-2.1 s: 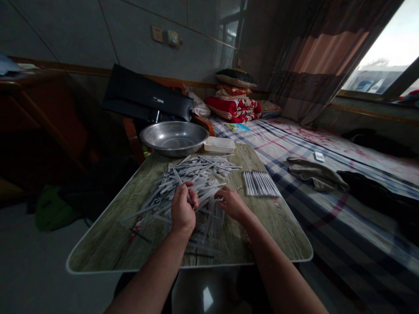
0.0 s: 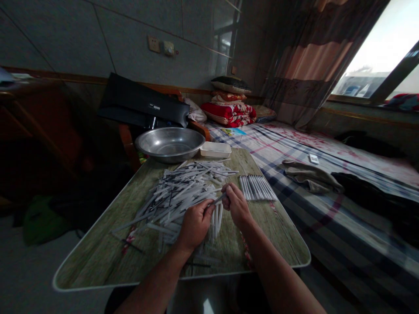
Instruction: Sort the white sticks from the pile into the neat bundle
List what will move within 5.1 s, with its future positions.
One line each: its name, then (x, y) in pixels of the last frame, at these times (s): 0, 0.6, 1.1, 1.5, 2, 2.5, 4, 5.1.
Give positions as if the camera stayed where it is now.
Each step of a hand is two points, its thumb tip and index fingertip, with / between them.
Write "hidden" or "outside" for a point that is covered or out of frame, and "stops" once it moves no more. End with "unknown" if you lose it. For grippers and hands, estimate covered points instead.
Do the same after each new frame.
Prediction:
white pen-like stick: (215, 201) (216, 202) (220, 203) (255, 182) (261, 184) hidden hidden hidden
white pen-like stick: hidden hidden hidden hidden hidden hidden (212, 192) (200, 199)
left hand: (215, 206)/(220, 203) (214, 208)/(220, 205) (215, 209)/(215, 208) (210, 206)/(213, 201) (211, 208)/(215, 205) (211, 208)/(215, 205) (198, 205)/(205, 202) (199, 196)/(200, 199)
right hand: (227, 186)/(223, 193) (226, 187)/(223, 197) (227, 204)/(223, 205) (258, 192)/(258, 191) (258, 191)/(258, 190) (257, 192)/(258, 194) (223, 191)/(220, 193) (208, 200)/(207, 203)

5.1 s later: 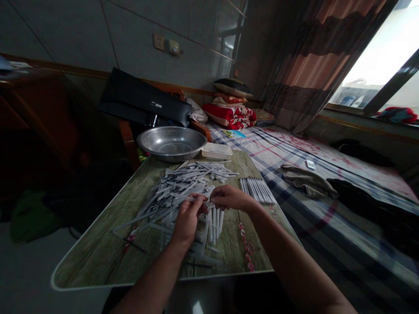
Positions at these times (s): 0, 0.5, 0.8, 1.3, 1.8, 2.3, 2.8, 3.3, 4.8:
white pen-like stick: (204, 200) (201, 201) (202, 200) (203, 197) (202, 195) (202, 195) (197, 193) (199, 195) (203, 195)
thin dark pen refill: hidden hidden hidden (230, 184) (221, 191) (210, 194) hidden hidden hidden
left hand: (203, 197)/(203, 199) (208, 199)/(208, 199) (209, 199)/(207, 197) (204, 196)/(205, 196) (199, 196)/(200, 193) (198, 196)/(201, 193) (191, 194)/(193, 191) (192, 192)/(195, 191) (200, 196)/(202, 193)
right hand: (211, 201)/(210, 203) (220, 178)/(219, 179) (221, 177)/(218, 178) (236, 182)/(237, 181) (232, 187)/(231, 187) (214, 196)/(214, 193) (224, 197)/(222, 195) (216, 178)/(215, 178) (216, 196)/(217, 193)

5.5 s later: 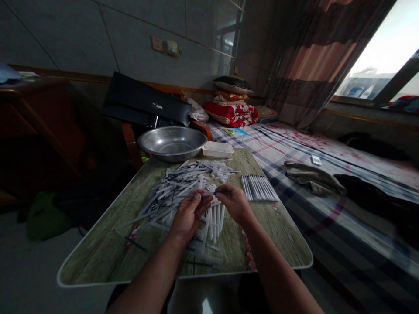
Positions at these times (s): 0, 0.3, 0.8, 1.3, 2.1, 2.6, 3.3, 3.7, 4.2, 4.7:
white pen-like stick: (204, 194) (205, 195) (206, 195) (207, 196) (204, 197) (185, 197) (186, 197) (187, 197) (192, 194) (212, 199)
left hand: (202, 194)/(203, 192) (203, 195)/(204, 193) (203, 195)/(204, 193) (204, 196)/(205, 194) (205, 196)/(206, 195) (190, 193)/(186, 187) (189, 192)/(188, 187) (190, 192)/(190, 186) (194, 194)/(194, 186) (213, 202)/(216, 197)
right hand: (216, 195)/(216, 193) (216, 193)/(218, 202) (216, 195)/(218, 204) (218, 193)/(219, 206) (215, 197)/(219, 208) (232, 189)/(228, 188) (224, 198)/(215, 192) (217, 199)/(210, 190) (218, 196)/(214, 194) (230, 182)/(225, 183)

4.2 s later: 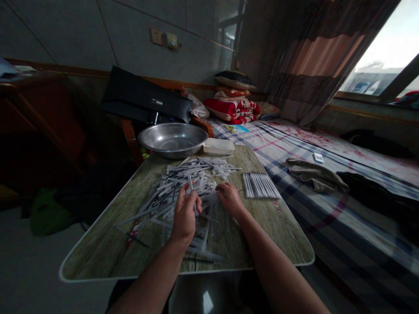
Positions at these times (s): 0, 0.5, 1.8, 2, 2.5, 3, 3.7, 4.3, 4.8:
white pen-like stick: (192, 191) (213, 196) (221, 195) (220, 195) (218, 195) (221, 196) (259, 182) (259, 184) hidden
left hand: (195, 191)/(195, 183) (214, 199)/(217, 194) (219, 203)/(224, 200) (219, 202)/(224, 201) (218, 201)/(224, 200) (218, 203)/(223, 202) (213, 203)/(216, 198) (214, 204)/(218, 202) (204, 197)/(208, 194)
right hand: (219, 193)/(215, 191) (231, 179)/(227, 180) (229, 184)/(224, 189) (228, 183)/(223, 189) (225, 184)/(221, 188) (228, 187)/(221, 192) (261, 184)/(261, 186) (254, 192)/(256, 192) (252, 189)/(253, 191)

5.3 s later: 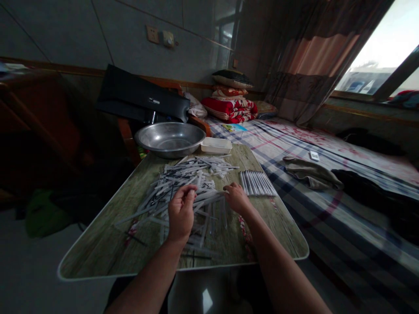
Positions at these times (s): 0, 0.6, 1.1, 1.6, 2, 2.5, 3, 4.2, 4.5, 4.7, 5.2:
white pen-like stick: (213, 196) (211, 196) (196, 191) (185, 189) (185, 190) (182, 190) (184, 191) (194, 189) stops
left hand: (193, 191)/(196, 188) (195, 191)/(197, 189) (202, 191)/(201, 188) (188, 187)/(192, 191) (191, 189)/(191, 189) (176, 186)/(178, 188) (180, 186)/(183, 188) (188, 187)/(188, 187) (189, 187)/(189, 187) stops
right hand: (226, 193)/(223, 190) (224, 194)/(221, 193) (213, 195)/(206, 192) (217, 191)/(211, 185) (220, 190)/(217, 190) (227, 191)/(225, 192) (224, 194)/(223, 195) (213, 179)/(207, 180) (210, 177)/(205, 178) (208, 179)/(202, 179) (211, 181)/(211, 179)

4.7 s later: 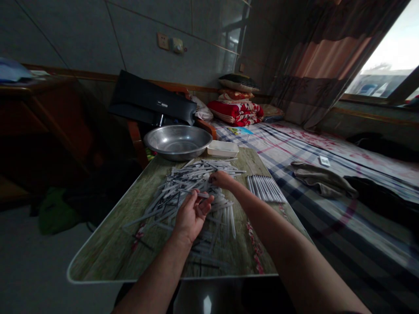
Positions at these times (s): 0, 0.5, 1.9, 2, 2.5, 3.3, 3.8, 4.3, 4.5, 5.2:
white pen-like stick: (202, 194) (201, 194) (202, 195) (203, 195) (203, 195) (205, 196) (207, 197) (191, 194) stops
left hand: (198, 192)/(198, 192) (200, 192)/(199, 191) (208, 195)/(202, 192) (208, 195)/(203, 192) (209, 196)/(204, 194) (211, 196)/(206, 194) (214, 197)/(209, 195) (194, 192)/(193, 192) (193, 192)/(191, 191) (199, 192)/(196, 191)
right hand: (214, 183)/(209, 183) (219, 185)/(218, 183) (218, 196)/(217, 192) (218, 195)/(218, 195) (217, 197)/(218, 196) (218, 197)/(221, 196) (220, 196)/(222, 200) (238, 182)/(235, 186) (238, 186)/(236, 187) (232, 196)/(226, 195)

